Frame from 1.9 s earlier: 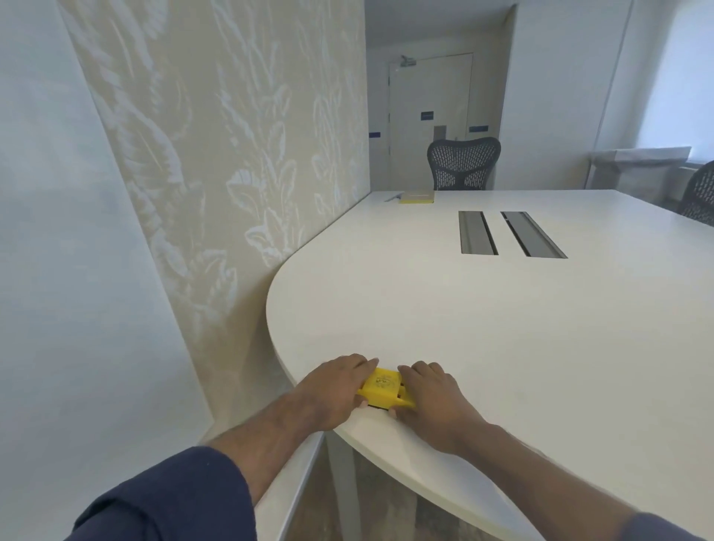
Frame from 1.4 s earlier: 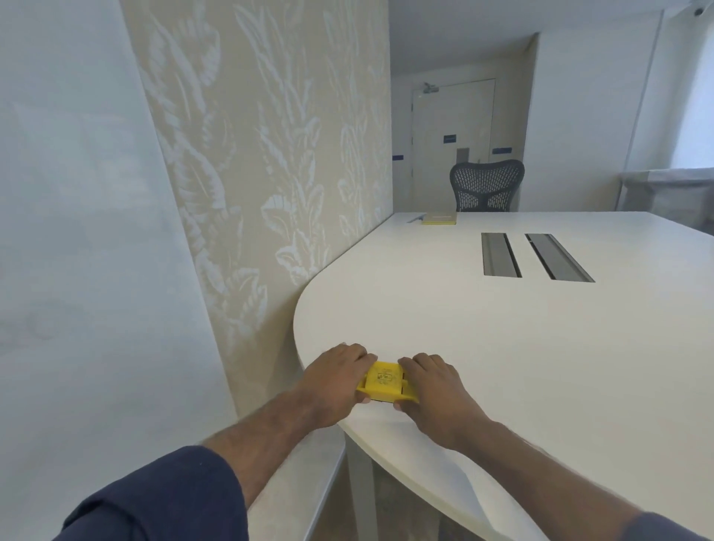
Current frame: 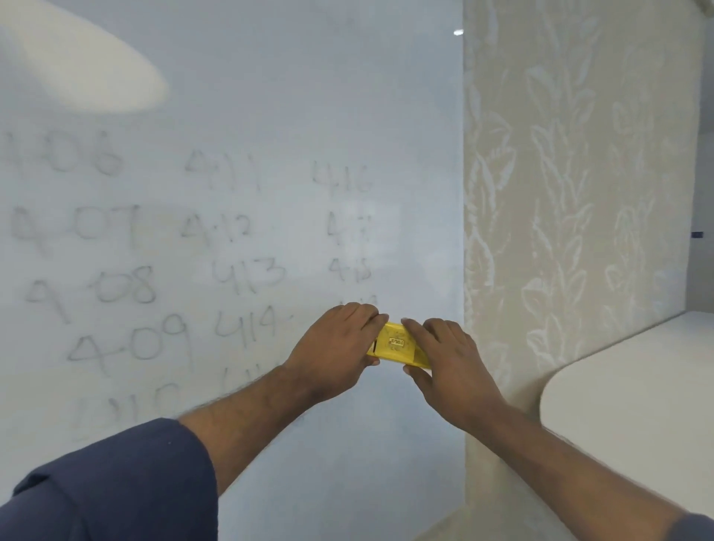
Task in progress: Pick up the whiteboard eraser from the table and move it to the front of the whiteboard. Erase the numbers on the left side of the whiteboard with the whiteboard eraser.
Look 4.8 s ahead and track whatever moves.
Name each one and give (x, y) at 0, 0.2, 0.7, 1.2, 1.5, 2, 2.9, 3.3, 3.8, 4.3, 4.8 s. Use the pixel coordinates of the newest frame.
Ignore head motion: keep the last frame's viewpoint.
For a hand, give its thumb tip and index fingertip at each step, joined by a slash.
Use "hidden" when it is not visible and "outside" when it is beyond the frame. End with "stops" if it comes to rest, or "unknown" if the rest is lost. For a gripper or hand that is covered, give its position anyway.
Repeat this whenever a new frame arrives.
yellow whiteboard eraser: (396, 345) (351, 331) (197, 311) (14, 301) outside outside outside outside outside outside outside
left hand: (371, 358)/(376, 317) (324, 348)/(329, 304) (171, 336)/(173, 285) outside outside outside outside outside outside outside outside
right hand: (405, 366)/(404, 322) (356, 354)/(359, 309) (207, 332)/(212, 283) (19, 325)/(15, 262) outside outside outside outside outside outside outside

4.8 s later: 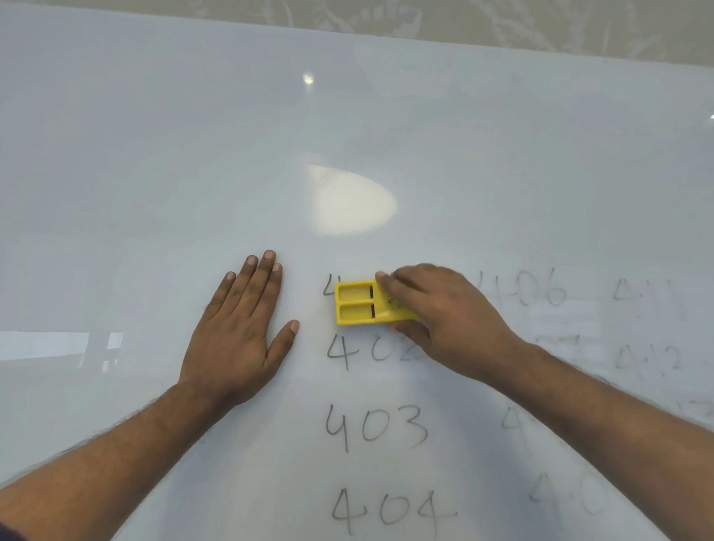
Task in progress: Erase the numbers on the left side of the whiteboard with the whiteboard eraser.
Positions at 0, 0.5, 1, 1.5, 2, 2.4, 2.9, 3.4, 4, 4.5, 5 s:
yellow whiteboard eraser: (385, 301) (362, 316) (364, 311) (398, 342) (395, 388) (405, 338) (434, 392) (423, 463) (397, 474) (360, 445) (379, 438)
left hand: (288, 318)/(272, 264) (285, 322)/(270, 269) (282, 332)/(268, 278) (281, 346)/(265, 292) (280, 363)/(264, 307) (278, 373)/(264, 317) (279, 382)/(263, 327) (278, 402)/(260, 344) (275, 430)/(258, 370) (271, 457)/(255, 394) (270, 477)/(253, 413)
right hand: (392, 313)/(386, 266) (370, 336)/(361, 288) (369, 337)/(367, 287) (405, 362)/(400, 314) (406, 402)/(397, 354) (408, 367)/(406, 316) (437, 412)/(434, 364) (433, 479)/(421, 430) (408, 491)/(395, 443) (365, 460)/(361, 412) (380, 462)/(380, 412)

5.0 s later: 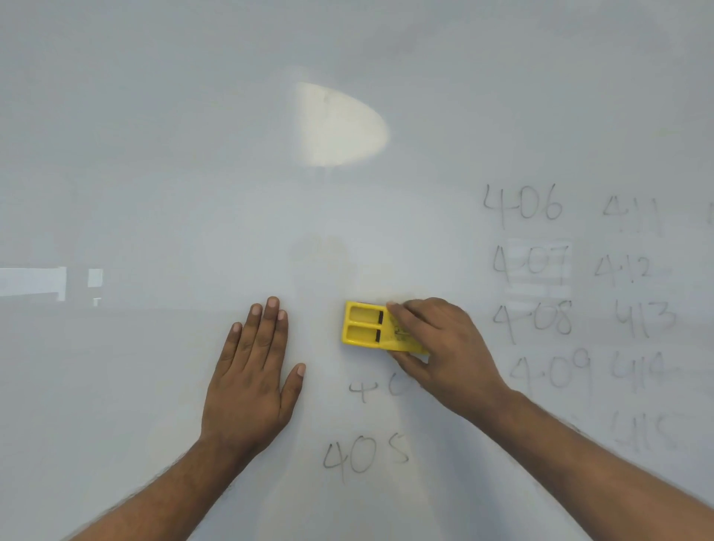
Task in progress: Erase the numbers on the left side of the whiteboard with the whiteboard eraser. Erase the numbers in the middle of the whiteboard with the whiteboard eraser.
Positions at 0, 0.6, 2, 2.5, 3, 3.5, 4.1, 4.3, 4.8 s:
yellow whiteboard eraser: (392, 328) (414, 357) (408, 421) (387, 421) (390, 490) (457, 367) (552, 303) (583, 258) (590, 189)
left hand: (294, 361)/(275, 310) (294, 383)/(277, 330) (292, 419)/(276, 368) (289, 425)/(276, 375) (285, 427)/(276, 377) (287, 430)/(274, 377) (384, 317)/(367, 264) (427, 252)/(414, 202) (468, 204)/(454, 160)
right hand: (392, 346)/(392, 307) (413, 371)/(412, 334) (405, 438)/(403, 401) (392, 432)/(388, 397) (409, 491)/(384, 470) (457, 391)/(467, 346) (549, 325)/(562, 278) (581, 281)/(594, 234) (590, 208)/(590, 164)

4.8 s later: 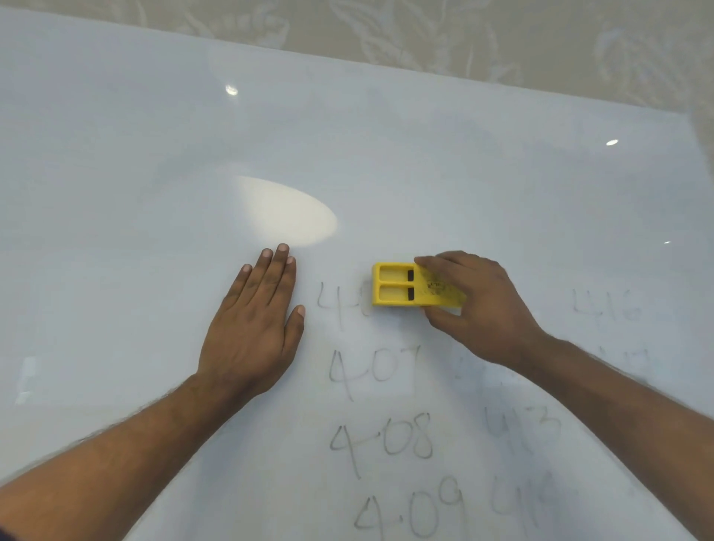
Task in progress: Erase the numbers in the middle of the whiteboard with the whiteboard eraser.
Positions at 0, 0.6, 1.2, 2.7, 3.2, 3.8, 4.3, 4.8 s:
yellow whiteboard eraser: (423, 286) (408, 316) (389, 321) (406, 335) (385, 395) (397, 406) (396, 421) (438, 399)
left hand: (295, 305)/(283, 258) (295, 309)/(284, 261) (293, 311)/(282, 265) (291, 330)/(279, 283) (290, 350)/(278, 300) (291, 369)/(279, 317) (290, 386)/(279, 334) (290, 410)/(279, 356)
right hand: (428, 306)/(418, 260) (417, 336)/(402, 290) (397, 344)/(385, 297) (412, 353)/(406, 306) (397, 404)/(387, 358) (404, 423)/(395, 376) (401, 437)/(396, 388) (440, 426)/(440, 379)

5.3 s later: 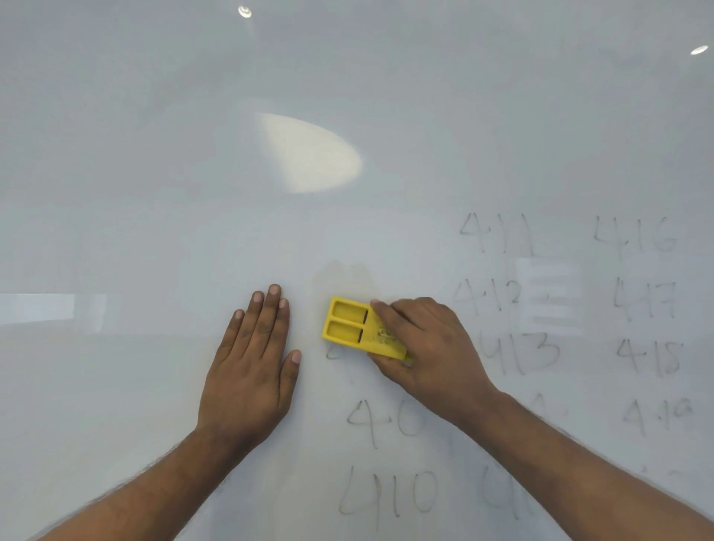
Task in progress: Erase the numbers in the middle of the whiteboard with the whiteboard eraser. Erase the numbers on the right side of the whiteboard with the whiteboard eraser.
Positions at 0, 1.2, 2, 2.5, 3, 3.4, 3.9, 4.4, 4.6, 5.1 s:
yellow whiteboard eraser: (374, 330) (413, 414) (416, 430) (388, 523) (403, 453) outside (469, 471) (514, 328) (526, 292) (511, 196)
left hand: (290, 348)/(276, 298) (290, 394)/(277, 344) (296, 421)/(285, 370) (299, 443)/(291, 389) (299, 444)/(289, 392) (299, 448)/(289, 396) (321, 460)/(319, 403) (391, 317)/(375, 264) (413, 280)/(395, 228) (432, 227)/(412, 179)
right hand: (377, 344)/(380, 303) (421, 424)/(413, 383) (420, 448)/(418, 403) (405, 531)/(386, 495) (407, 468)/(405, 424) outside/(410, 540) (472, 488)/(461, 435) (519, 352)/(510, 301) (532, 315)/(524, 261) (516, 216)/(511, 170)

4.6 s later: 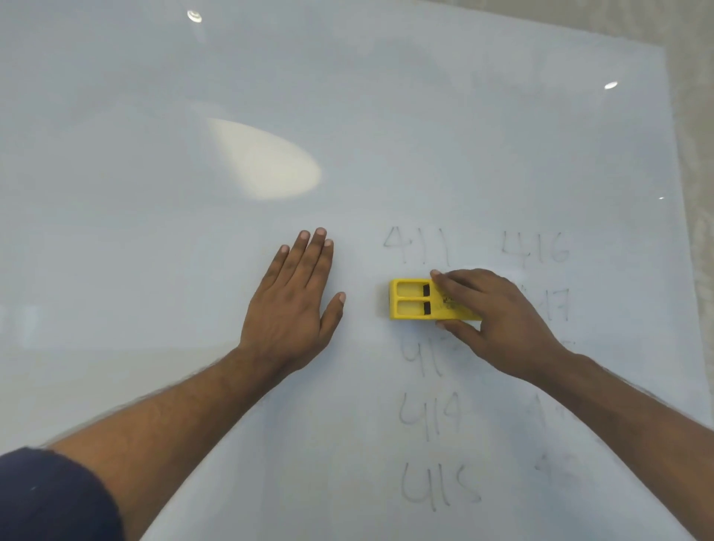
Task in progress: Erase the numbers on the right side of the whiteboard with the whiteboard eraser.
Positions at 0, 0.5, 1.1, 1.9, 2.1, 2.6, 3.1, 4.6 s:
yellow whiteboard eraser: (438, 300) (427, 213) (421, 251) (439, 281) (454, 315) (441, 288) (452, 306) (443, 398)
left hand: (336, 290)/(321, 241) (356, 240)/(339, 195) (350, 244)/(335, 200) (347, 254)/(334, 211) (345, 261)/(333, 219) (343, 280)/(328, 237) (344, 299)/(328, 256) (339, 356)/(326, 312)
right hand: (444, 321)/(436, 272) (432, 231)/(427, 189) (430, 272)/(421, 229) (446, 305)/(438, 263) (464, 332)/(449, 294) (447, 309)/(441, 266) (453, 321)/(451, 279) (450, 411)/(435, 374)

